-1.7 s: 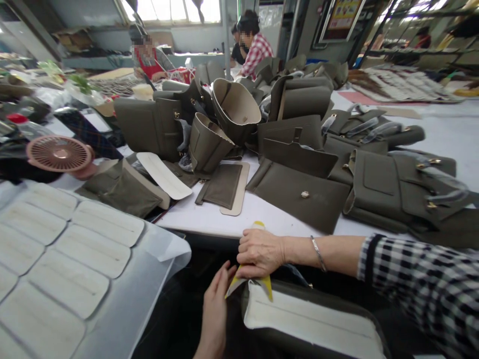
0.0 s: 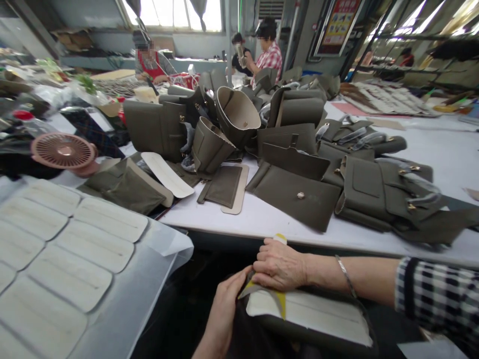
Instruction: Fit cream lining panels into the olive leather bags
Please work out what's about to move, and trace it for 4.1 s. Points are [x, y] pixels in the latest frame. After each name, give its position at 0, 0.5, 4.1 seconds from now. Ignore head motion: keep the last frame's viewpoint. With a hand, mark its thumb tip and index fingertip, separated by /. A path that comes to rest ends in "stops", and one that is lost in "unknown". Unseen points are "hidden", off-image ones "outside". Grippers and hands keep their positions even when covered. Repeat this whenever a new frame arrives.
olive leather bag with cream lining panel: [307, 317] [304, 313] [318, 304]
yellow scraper tool: [271, 279] [267, 247] [271, 326]
left hand: [246, 273]/[254, 268] [248, 276]/[254, 267] [272, 256]/[281, 267]
right hand: [252, 282]/[263, 276] [263, 246]/[264, 256] [263, 303]/[245, 330]

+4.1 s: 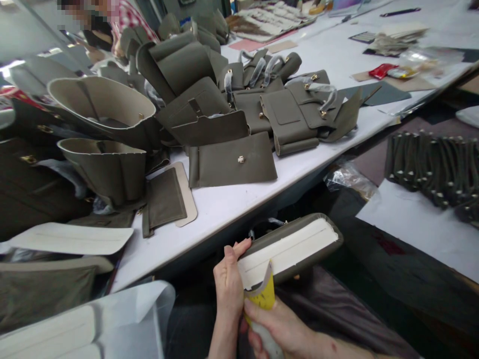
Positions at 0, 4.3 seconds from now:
olive leather bag with cream lining panel: [288, 253] [285, 263]
yellow scraper tool: [262, 304] [308, 163]
right hand: [243, 295]/[243, 327] [334, 212]/[317, 214]

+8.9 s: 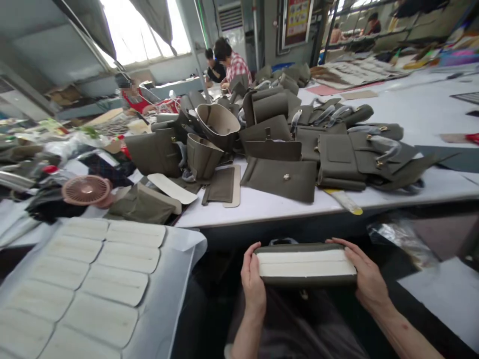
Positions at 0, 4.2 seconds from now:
left hand: [252, 256]/[257, 247] [269, 253]/[261, 267]
right hand: [344, 248]/[335, 241] [356, 244]/[360, 259]

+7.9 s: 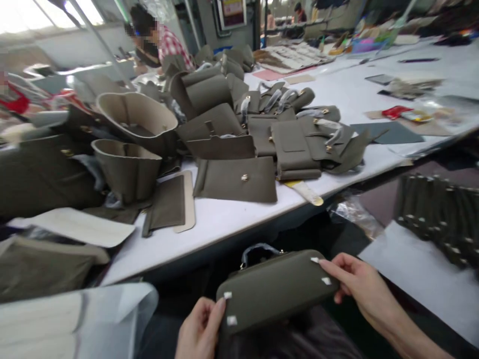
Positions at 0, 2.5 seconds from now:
olive leather bag with cream lining panel: [275, 311] [278, 322]
olive base panel with metal feet: [277, 289] [276, 303]
right hand: [318, 258]/[329, 275] [326, 283]/[302, 273]

